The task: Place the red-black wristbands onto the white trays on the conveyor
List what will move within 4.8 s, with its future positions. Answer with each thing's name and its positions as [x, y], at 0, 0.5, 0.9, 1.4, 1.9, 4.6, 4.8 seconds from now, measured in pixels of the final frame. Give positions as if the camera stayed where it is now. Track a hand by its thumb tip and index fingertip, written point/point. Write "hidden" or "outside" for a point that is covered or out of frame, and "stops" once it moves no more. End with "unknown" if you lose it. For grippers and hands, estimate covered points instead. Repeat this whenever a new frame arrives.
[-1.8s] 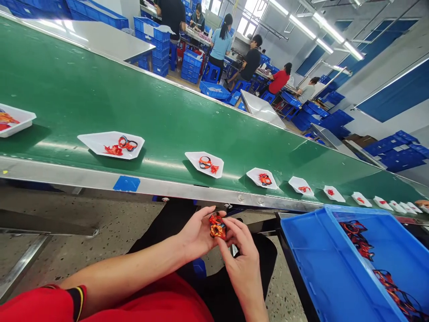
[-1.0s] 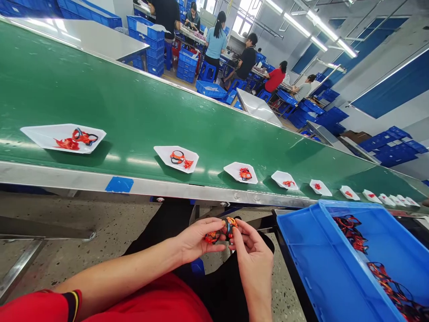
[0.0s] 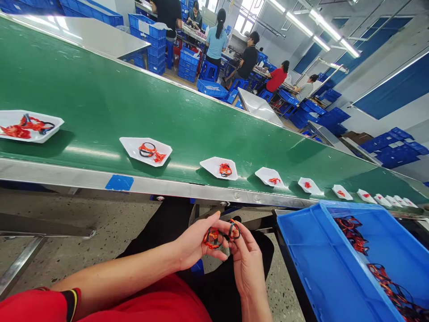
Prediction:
red-black wristband: [233, 232] [262, 173] [173, 145] stops
red-black wristband: [213, 238] [210, 227] [211, 224] [232, 228] [236, 220] [264, 161] [264, 161]
bunch of red-black wristbands: hidden hidden hidden hidden hidden outside [304, 286]
left hand: [221, 214]/[235, 228] [210, 203]/[222, 212] [210, 201]/[225, 210] [227, 225]/[230, 218] [223, 222]/[226, 219] [250, 252]/[251, 270] [265, 249]/[282, 274]
right hand: [236, 232]/[236, 223] [270, 183]/[272, 176] [215, 235]/[215, 223] [239, 230]/[235, 224] [244, 223]/[239, 219] outside [306, 287]/[293, 261]

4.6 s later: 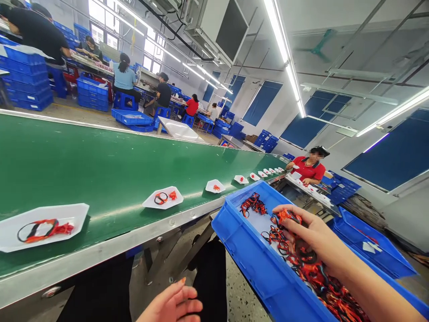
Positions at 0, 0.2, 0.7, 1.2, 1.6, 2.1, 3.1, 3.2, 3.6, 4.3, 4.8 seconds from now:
bunch of red-black wristbands: [288, 220] [212, 279] [154, 297] [158, 299] [160, 292] [160, 290] [150, 284] [151, 283] [155, 291] [156, 290] [152, 284]
red-black wristband: hidden hidden hidden hidden [174, 279] [191, 264] [151, 207] stops
red-black wristband: hidden hidden hidden hidden hidden hidden hidden hidden [140, 283] [172, 260] [171, 201]
left hand: [188, 277]/[195, 295] [191, 268]/[212, 278] [157, 264]/[167, 276] [158, 267]/[170, 270] [157, 264]/[168, 269] [156, 266]/[168, 268] [143, 259]/[157, 260] [144, 259]/[158, 261] [149, 260]/[162, 265] [152, 262]/[164, 264] [144, 258]/[160, 257]
right hand: [279, 218]/[272, 211] [215, 279]/[202, 265] [156, 294]/[149, 279] [158, 290]/[150, 285] [179, 265]/[172, 264] [191, 263]/[185, 257] [170, 214]/[174, 202] [160, 244]/[160, 229] [164, 267]/[162, 262] [185, 259]/[183, 249] [196, 195]/[201, 190]

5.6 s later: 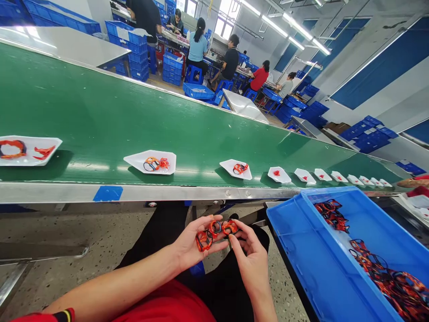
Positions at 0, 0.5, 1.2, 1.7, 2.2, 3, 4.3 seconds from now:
red-black wristband: [229, 228] [237, 223] [236, 216] [245, 171] stops
red-black wristband: hidden hidden hidden hidden [219, 228] [224, 224] [221, 157]
left hand: [213, 217]/[221, 217] [213, 218]/[219, 221] [211, 216]/[219, 220] [207, 211]/[217, 212] [209, 214]/[221, 214] [208, 211]/[220, 212] [211, 215]/[221, 217]
right hand: [231, 236]/[235, 221] [243, 232]/[238, 226] [245, 222]/[239, 222] [243, 192]/[248, 181] [226, 237]/[222, 230] [226, 238]/[224, 231] [230, 234]/[224, 239]

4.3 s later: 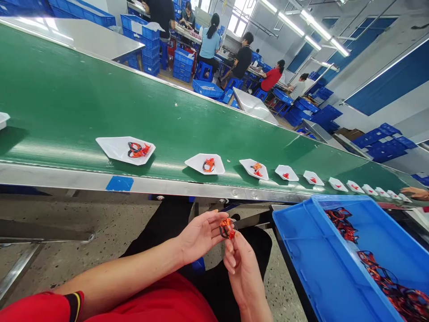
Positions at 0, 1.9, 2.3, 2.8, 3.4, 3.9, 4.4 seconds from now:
red-black wristband: [227, 228] [276, 160] stops
bunch of red-black wristbands: hidden hidden hidden [379, 271] [311, 263] [222, 238] [229, 246]
left hand: [218, 213]/[227, 215] [233, 242]/[229, 251] [225, 233]/[222, 241] [226, 234]/[223, 243] [251, 221]/[282, 250] [225, 211]/[242, 225] [226, 219]/[240, 239]
right hand: [236, 233]/[230, 238] outside [352, 261]/[356, 257] [385, 263]/[371, 266] [301, 260]/[293, 245] [213, 253]/[215, 227] [238, 240]/[234, 225]

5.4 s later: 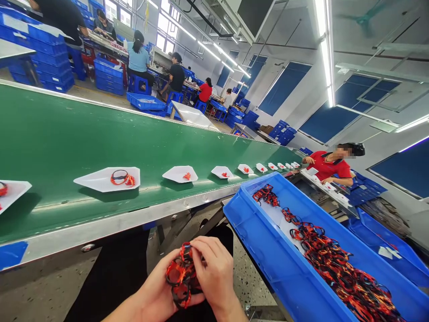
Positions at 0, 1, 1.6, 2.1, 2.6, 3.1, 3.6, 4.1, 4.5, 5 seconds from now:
bunch of red-black wristbands: [184, 275] [179, 272] [162, 256] [166, 255] [165, 257] [164, 254] [156, 250] [163, 255] [163, 258] [161, 253]
red-black wristband: hidden [203, 230] [134, 183] stops
red-black wristband: hidden hidden hidden hidden [192, 242] [210, 227] [162, 182] [139, 185] stops
red-black wristband: hidden hidden hidden hidden hidden hidden hidden [173, 242] [197, 230] [191, 195]
left hand: [187, 249]/[197, 260] [177, 243]/[189, 247] [156, 233]/[171, 231] [162, 232]/[177, 229] [164, 233]/[179, 229] [163, 233]/[178, 228] [153, 228]/[168, 222] [162, 231]/[178, 225] [164, 233]/[179, 227] [162, 229]/[175, 226]
right hand: [197, 247]/[191, 245] [199, 227]/[196, 229] [155, 178]/[154, 176] [186, 255]/[181, 247] [198, 251]/[193, 244] [213, 235]/[212, 233] [167, 186]/[168, 182] [178, 248]/[173, 243] [202, 235]/[202, 238] [195, 197]/[193, 200]

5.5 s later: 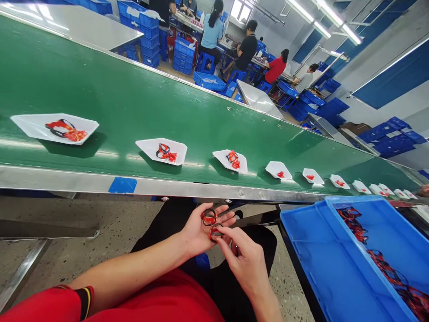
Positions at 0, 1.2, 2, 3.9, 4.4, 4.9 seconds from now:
bunch of red-black wristbands: [209, 217] [212, 227] hidden hidden hidden hidden
red-black wristband: [216, 234] [271, 174] [247, 164] hidden hidden hidden
red-black wristband: hidden hidden [241, 229] hidden [264, 158] [264, 158]
left hand: [215, 206]/[226, 208] [216, 208]/[226, 211] [221, 212]/[233, 217] unknown
right hand: [221, 242]/[218, 231] [269, 174]/[266, 174] [249, 230]/[242, 234] [369, 259]/[390, 252] [362, 257]/[360, 248] [360, 262]/[358, 249]

